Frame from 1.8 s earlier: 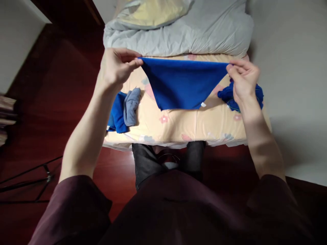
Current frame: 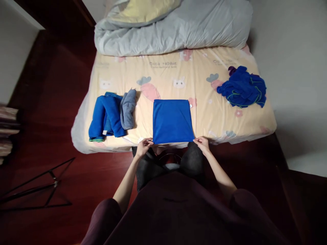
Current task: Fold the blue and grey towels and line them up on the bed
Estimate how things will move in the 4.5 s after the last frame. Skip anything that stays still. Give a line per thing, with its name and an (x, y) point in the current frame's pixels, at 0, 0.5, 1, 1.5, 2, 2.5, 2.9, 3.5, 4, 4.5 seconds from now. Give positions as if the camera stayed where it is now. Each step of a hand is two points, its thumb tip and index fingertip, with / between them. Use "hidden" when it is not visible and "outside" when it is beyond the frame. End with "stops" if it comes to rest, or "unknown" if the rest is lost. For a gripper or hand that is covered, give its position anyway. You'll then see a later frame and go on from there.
blue towel: (173, 122) (173, 122) (173, 121) (173, 120) (173, 118) (173, 116) (171, 114) (172, 116) (172, 119) (173, 121)
left hand: (154, 142)/(152, 139) (156, 106)/(154, 108) (154, 99)/(154, 100) (157, 99)/(156, 99) (157, 96)/(156, 96) (165, 103)/(162, 96) (169, 113)/(166, 106) (167, 127)/(164, 119) (157, 140)/(154, 132) (158, 151)/(157, 144)
right hand: (193, 139)/(197, 140) (186, 107)/(190, 107) unknown

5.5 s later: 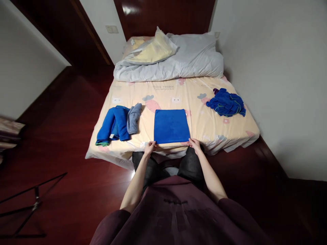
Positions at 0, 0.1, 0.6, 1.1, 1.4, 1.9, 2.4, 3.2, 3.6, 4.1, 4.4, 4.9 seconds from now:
left hand: (157, 140)/(155, 143) (156, 141)/(154, 145) (157, 143)/(156, 143) (156, 138)/(154, 138) (156, 137)/(153, 137) (155, 138)/(154, 139) (154, 138)/(153, 140) (156, 140)/(159, 138) (159, 144)/(159, 136) (157, 141)/(157, 136) stops
right hand: (188, 138)/(188, 140) (188, 139)/(189, 141) (187, 142)/(187, 139) (187, 137)/(188, 136) (186, 135)/(188, 135) (187, 134)/(189, 135) (187, 134)/(189, 136) stops

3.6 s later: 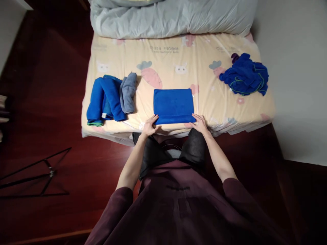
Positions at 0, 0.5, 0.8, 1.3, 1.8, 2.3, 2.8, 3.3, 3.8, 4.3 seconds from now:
left hand: (160, 126)/(160, 117) (158, 122)/(158, 117) (156, 120)/(158, 117) (155, 117)/(156, 117) (156, 116)/(153, 118) (158, 117)/(154, 119) (157, 116)/(154, 119) (157, 117)/(153, 116) stops
right hand: (191, 122)/(191, 115) (195, 121)/(191, 114) (195, 119)/(192, 114) (195, 118)/(192, 115) (194, 114)/(196, 119) (192, 115)/(196, 118) (193, 114)/(196, 118) (192, 115)/(196, 118) (192, 116)/(196, 119) (193, 117)/(195, 116)

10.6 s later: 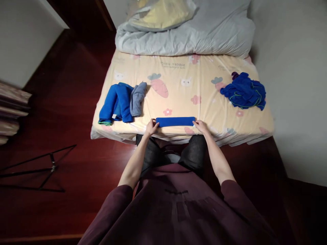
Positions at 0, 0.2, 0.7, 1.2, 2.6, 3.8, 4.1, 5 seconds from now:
blue towel: (176, 122) (177, 121) (175, 121) (175, 120) (138, 104) (137, 108) (143, 116) (148, 97)
left hand: (159, 123)/(156, 121) (163, 124)/(162, 117) (172, 138)/(172, 130) (169, 114)/(168, 116) (145, 105)/(140, 95) (127, 115)/(102, 95) (141, 113)/(129, 98) (160, 111)/(162, 104)
right hand: (193, 121)/(195, 126) (191, 119)/(191, 115) (183, 125)/(183, 118) (183, 125)/(183, 118) (136, 111)/(140, 105) (151, 117)/(161, 100) (145, 116)/(149, 103) (181, 117)/(182, 112)

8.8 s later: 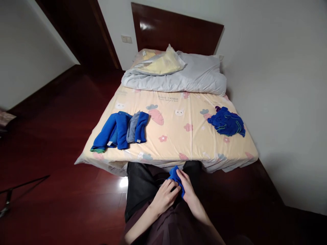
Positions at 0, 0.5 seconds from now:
blue towel: (177, 180) (161, 175)
left hand: (176, 191)/(182, 189) (162, 185)/(165, 180)
right hand: (177, 171)/(175, 171) (159, 199)/(160, 171)

